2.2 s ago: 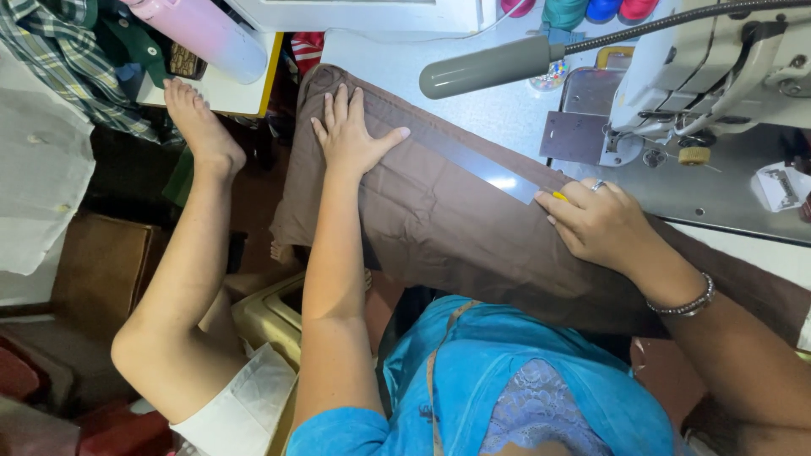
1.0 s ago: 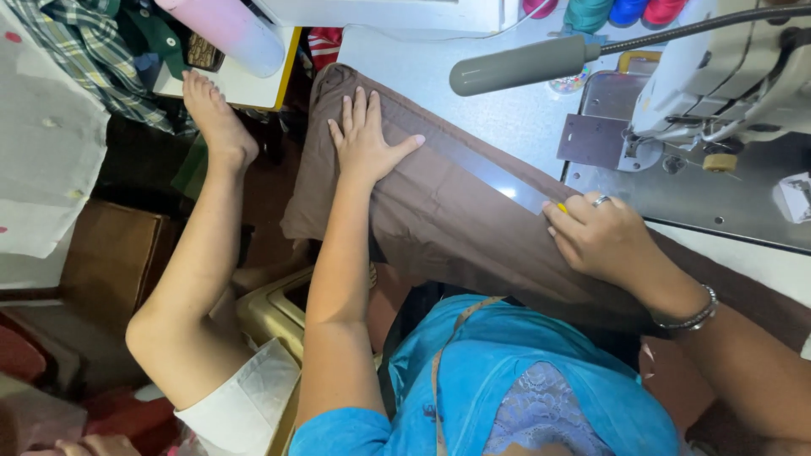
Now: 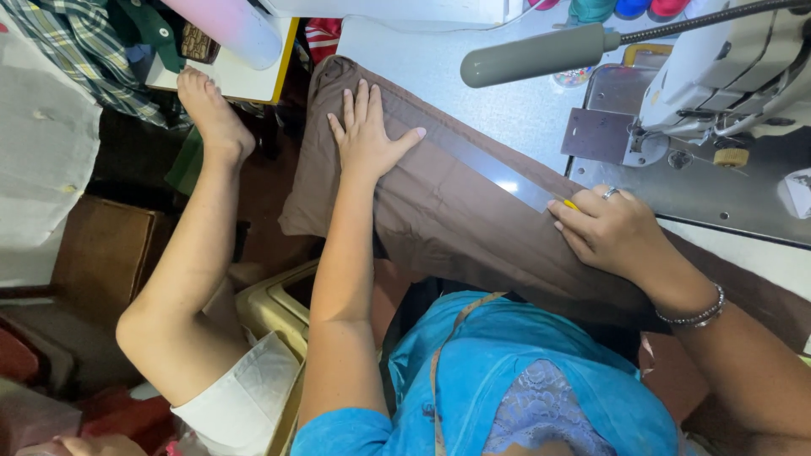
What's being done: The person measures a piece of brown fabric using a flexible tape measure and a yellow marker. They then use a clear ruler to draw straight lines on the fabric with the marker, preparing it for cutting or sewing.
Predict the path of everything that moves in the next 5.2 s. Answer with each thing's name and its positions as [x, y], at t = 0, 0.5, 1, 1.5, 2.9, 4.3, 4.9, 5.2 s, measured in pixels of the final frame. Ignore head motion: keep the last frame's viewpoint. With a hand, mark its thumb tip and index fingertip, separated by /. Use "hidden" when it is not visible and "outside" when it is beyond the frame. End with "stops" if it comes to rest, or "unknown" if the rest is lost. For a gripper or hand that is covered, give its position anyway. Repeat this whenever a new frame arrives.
yellow tailor's chalk: [569, 204] [570, 204] [570, 203] [571, 203] [561, 182] [436, 113] hidden hidden
left hand: [423, 130]/[375, 86] [425, 132]/[375, 88] [425, 132]/[376, 87] [425, 132]/[376, 87] [435, 144]/[373, 87] stops
right hand: [561, 218]/[554, 206] [562, 216]/[554, 206] [562, 216]/[553, 207] [562, 216]/[553, 207] [569, 202]/[547, 203] [433, 117]/[438, 111] [411, 98]/[411, 96] [397, 87]/[398, 85]

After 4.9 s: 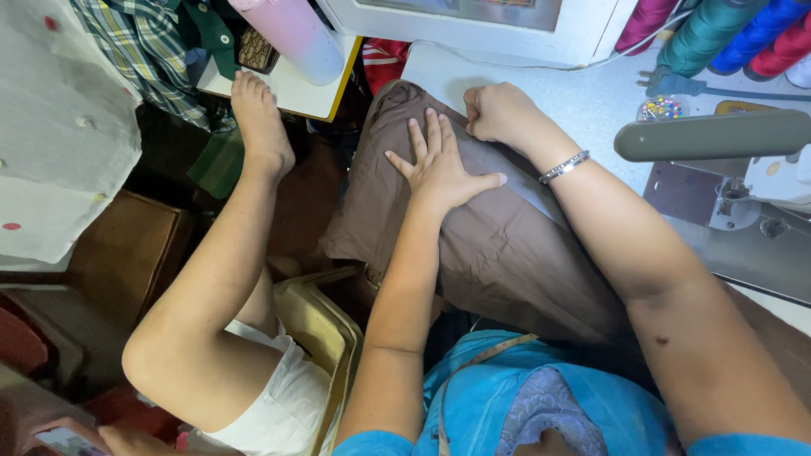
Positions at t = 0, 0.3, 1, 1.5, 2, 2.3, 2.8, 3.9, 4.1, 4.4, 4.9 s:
yellow tailor's chalk: hidden hidden hidden hidden [520, 153] [540, 169] [509, 148] [561, 194] [584, 210] [609, 230] [595, 221]
right hand: [473, 128]/[474, 125] [459, 114]/[460, 112] [464, 123]/[465, 120] [476, 129]/[479, 129] [519, 165]/[524, 163] [540, 180]/[548, 178] [508, 158]/[514, 157] [564, 199]/[570, 197] [588, 216]/[588, 214] [614, 238]/[615, 238] [601, 226]/[600, 225]

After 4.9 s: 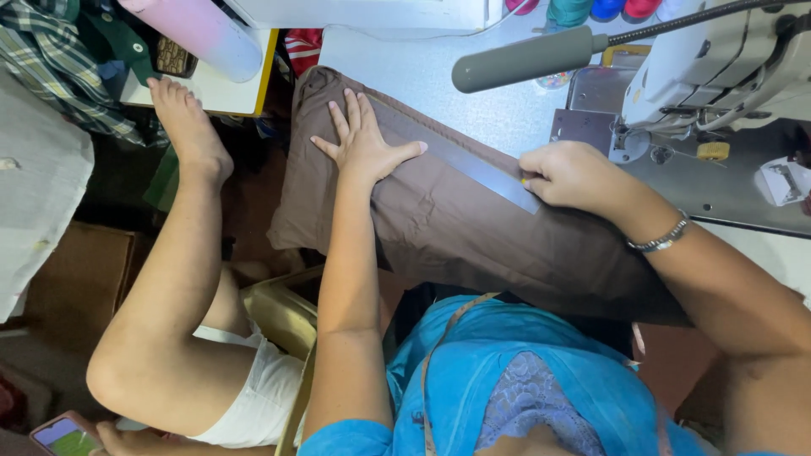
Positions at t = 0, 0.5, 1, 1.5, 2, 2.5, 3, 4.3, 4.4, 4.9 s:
metal ruler: [451, 153] [444, 144] [435, 138] [482, 187] [541, 249] hidden hidden hidden hidden hidden
yellow tailor's chalk: [525, 180] [609, 198] [665, 193] [676, 199] stops
left hand: [426, 146]/[362, 97] [416, 133]/[354, 80] [407, 127]/[356, 72] [420, 158]/[398, 115] [449, 189]/[438, 155] [454, 190]/[445, 157] [457, 190]/[449, 156] [437, 153]/[418, 111] [442, 157]/[428, 112] [511, 246]/[518, 193]
right hand: [530, 183]/[531, 182] [611, 206]/[613, 196] [674, 201]/[672, 180] [567, 261]/[567, 232] [610, 294]/[597, 267] [793, 349]/outside [769, 245]/[785, 219] [724, 271]/[737, 241] [729, 270]/[744, 238] [778, 284]/[777, 241]

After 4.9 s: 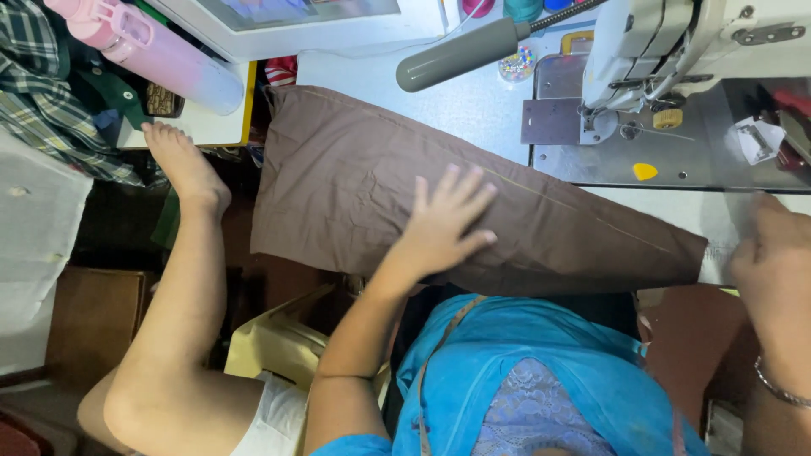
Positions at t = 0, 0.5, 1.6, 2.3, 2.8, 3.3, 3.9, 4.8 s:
metal ruler: hidden [640, 269] [539, 205] [536, 203] [530, 201] [530, 202] [545, 218] [513, 177]
yellow tailor's chalk: [645, 171] [645, 171] [651, 175] [585, 209] [572, 204] [611, 180] [664, 147] [657, 140]
left hand: [492, 236]/[492, 184] [498, 254]/[495, 226] [563, 274]/[570, 230] [566, 272]/[572, 231] [559, 276]/[571, 232] [562, 279]/[569, 231] [564, 289]/[578, 247] [471, 225]/[458, 192]
right hand: [761, 242]/[753, 200] [711, 327]/[687, 278] [652, 182]/[647, 174] [589, 209]/[578, 201] [583, 210]/[576, 217] [652, 242]/[621, 240] [670, 150]/[665, 138] [597, 221]/[583, 200]

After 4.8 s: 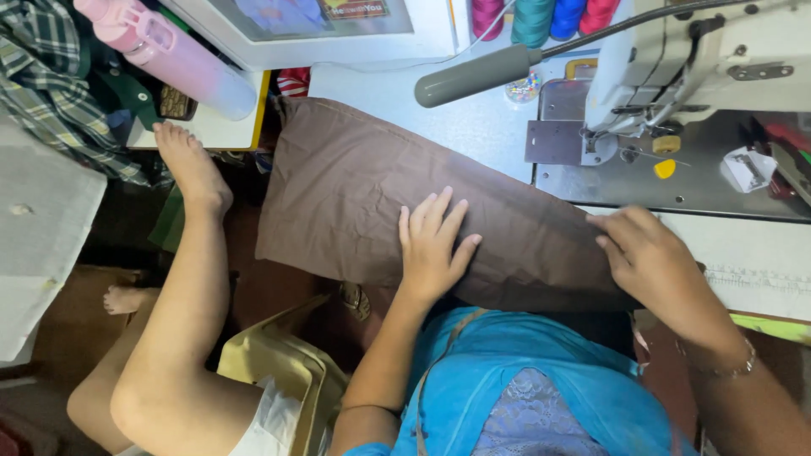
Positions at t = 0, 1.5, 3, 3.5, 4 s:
metal ruler: [522, 193] [397, 101] stops
left hand: [478, 238]/[466, 206] [470, 232]/[461, 202] [481, 225]/[473, 193] [547, 209]/[549, 182] [533, 180]/[542, 161]
right hand: [602, 240]/[589, 219] [528, 62]/[536, 63] [603, 248]/[600, 233] [625, 224]/[626, 217] [564, 195]/[564, 189]

